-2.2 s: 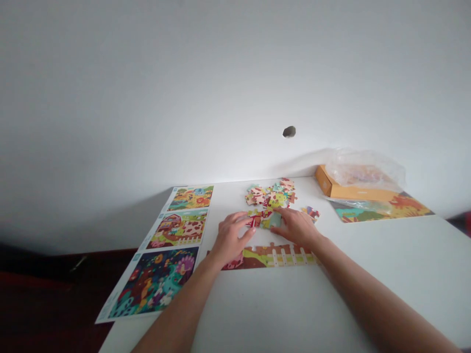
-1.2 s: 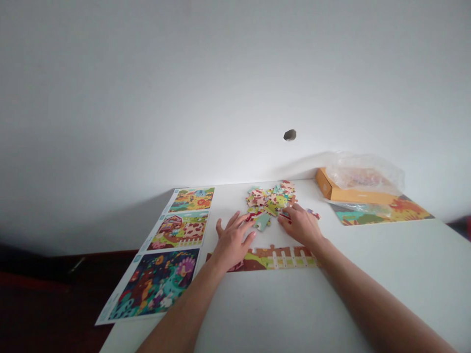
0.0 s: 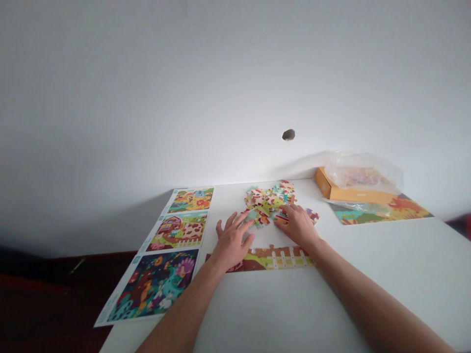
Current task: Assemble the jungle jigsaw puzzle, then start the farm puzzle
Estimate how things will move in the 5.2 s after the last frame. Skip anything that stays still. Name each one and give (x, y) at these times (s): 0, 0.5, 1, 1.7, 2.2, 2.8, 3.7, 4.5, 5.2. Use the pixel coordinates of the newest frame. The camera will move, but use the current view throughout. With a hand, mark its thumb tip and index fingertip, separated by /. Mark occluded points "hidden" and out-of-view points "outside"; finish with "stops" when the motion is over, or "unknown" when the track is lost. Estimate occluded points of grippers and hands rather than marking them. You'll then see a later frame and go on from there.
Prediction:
light blue puzzle piece: (252, 215) (245, 214) (242, 215) hidden hidden hidden hidden hidden hidden
left hand: (249, 235)/(255, 222) (251, 237)/(253, 220) (251, 236)/(250, 218) (253, 239)/(256, 222) (251, 236)/(254, 219) (253, 229)/(254, 214) (256, 235)/(259, 216) (244, 223)/(247, 214) (245, 225)/(249, 215)
right hand: (278, 221)/(280, 208) (280, 220)/(274, 207) (273, 221)/(270, 210) (284, 211)/(283, 206) (288, 209)/(284, 203) (269, 221)/(273, 213) (264, 228)/(266, 236) (277, 208)/(279, 217) (293, 199)/(296, 207)

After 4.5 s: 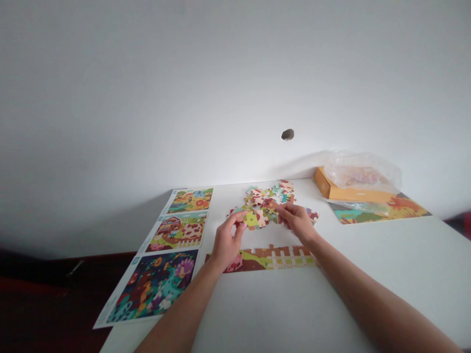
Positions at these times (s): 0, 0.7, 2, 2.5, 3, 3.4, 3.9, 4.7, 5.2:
green and pink puzzle piece: (255, 220) (257, 222) (238, 220) (238, 221) (238, 220) (241, 223) hidden hidden hidden
purple and orange puzzle piece: (311, 216) (311, 216) (311, 216) (311, 216) (311, 216) (311, 216) (311, 216) (311, 216) (300, 224)
left hand: (244, 223)/(246, 214) (244, 225)/(248, 215) (225, 225)/(231, 214) (225, 225)/(231, 215) (226, 225)/(232, 215) (240, 225)/(244, 216) (244, 229)/(255, 222) (243, 229)/(250, 222) (254, 239)/(261, 233)
right hand: (276, 208)/(279, 217) (292, 199)/(295, 207) (329, 252)/(316, 240) unknown

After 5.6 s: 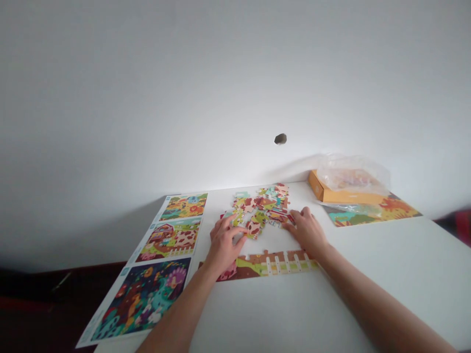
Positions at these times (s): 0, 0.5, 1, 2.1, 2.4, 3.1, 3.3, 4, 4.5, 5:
cow-spotted puzzle piece: (253, 228) (257, 231) (259, 237) (257, 235) (257, 234) (254, 231) (253, 230) (246, 229) (244, 230) (250, 231)
left hand: (243, 236)/(248, 232) (249, 239)/(250, 238) (248, 233)/(251, 228) (250, 240)/(253, 223) (248, 235)/(250, 221) (243, 231)/(245, 223) (242, 231)/(245, 224) (240, 232)/(243, 224) (242, 234)/(244, 224) (247, 237)/(248, 228)
right hand: (285, 222)/(292, 216) (268, 232)/(264, 215) (262, 245)/(264, 248) (267, 232)/(265, 225) (268, 237)/(261, 219) (274, 230)/(266, 222) (275, 229)/(267, 222) (273, 230)/(267, 223) (277, 225)/(272, 210) (279, 223)/(274, 210)

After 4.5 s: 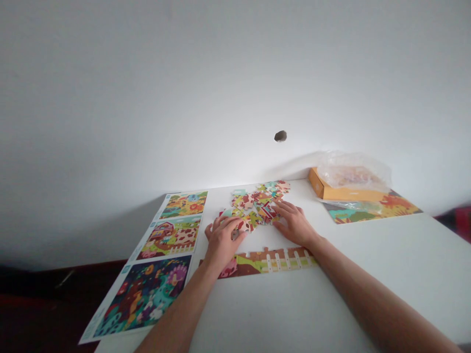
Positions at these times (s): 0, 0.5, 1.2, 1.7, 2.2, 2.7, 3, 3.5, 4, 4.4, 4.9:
cow-spotted puzzle piece: (244, 227) (249, 228) (252, 234) (252, 233) (252, 232) (252, 232) (251, 231) (242, 228) (243, 226) hidden hidden
pale pink puzzle piece: hidden hidden hidden (286, 199) (288, 202) (290, 202) (293, 187) (285, 191) (271, 204) (271, 208) (271, 208)
pink and brown puzzle piece: hidden hidden hidden hidden hidden (279, 202) (279, 202) (279, 202) (281, 201) (281, 200) (291, 222)
left hand: (242, 232)/(243, 221) (246, 234)/(248, 226) (248, 238)/(254, 227) (247, 237)/(253, 227) (247, 237)/(253, 227) (247, 236)/(253, 227) (247, 236)/(252, 227) (245, 230)/(245, 218) (242, 231)/(244, 223) (263, 267)/(268, 251) (264, 267)/(266, 262)
right hand: (276, 222)/(271, 208) (278, 221)/(273, 208) (271, 228)/(264, 217) (282, 200)/(282, 194) (288, 194)/(287, 196) (292, 191)/(291, 191) (299, 187)/(302, 186) (293, 192)/(297, 184) (279, 208)/(282, 194) (286, 197)/(286, 200) (293, 213)/(289, 214)

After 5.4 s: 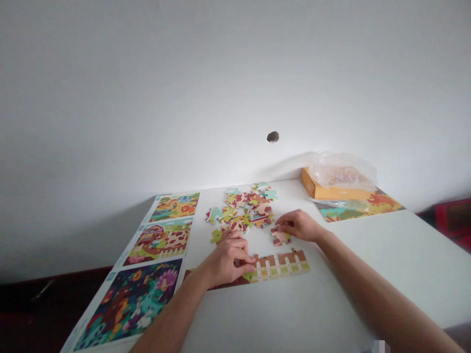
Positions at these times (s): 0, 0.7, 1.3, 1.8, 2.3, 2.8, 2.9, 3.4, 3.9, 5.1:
pink and brown puzzle piece: (280, 236) (290, 241) (291, 243) (291, 243) (288, 240) (286, 238) (287, 240) (290, 244) (290, 244) (289, 248)
red and purple striped puzzle piece: (283, 220) (283, 220) (283, 220) (283, 220) (283, 220) (283, 220) (283, 220) (283, 220) (283, 220) (284, 207)
left hand: (257, 269)/(256, 265) (257, 267)/(256, 265) (257, 266)/(256, 265) (256, 266)/(255, 265) (256, 267)/(254, 266) (261, 284)/(260, 257) (262, 289)/(263, 259) (260, 289)/(265, 262) (260, 290)/(264, 264) (240, 230)/(239, 213)
right hand: (279, 228)/(277, 226) (288, 243)/(285, 236) (289, 245)/(287, 238) (291, 246)/(297, 239) (290, 248)/(299, 242) (286, 251)/(280, 231) (286, 259)/(281, 235) (285, 251)/(287, 237) (294, 250)/(302, 243) (283, 208)/(285, 200)

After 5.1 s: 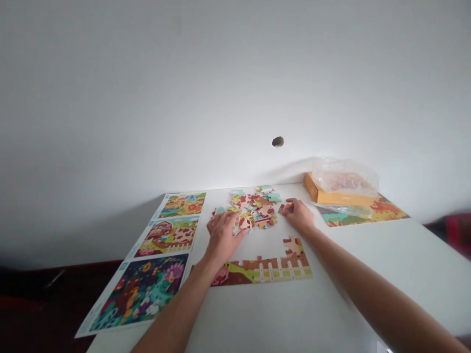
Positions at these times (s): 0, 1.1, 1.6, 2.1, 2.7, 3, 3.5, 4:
left hand: (244, 230)/(243, 213) (251, 234)/(255, 220) (247, 226)/(250, 219) (246, 228)/(245, 214) (246, 225)/(247, 218) stops
right hand: (286, 211)/(288, 203) (263, 228)/(258, 230) (264, 222)/(261, 211) (263, 226)/(258, 215) (266, 224)/(262, 214) (267, 222)/(263, 214) (261, 232)/(255, 221) (268, 221)/(263, 213)

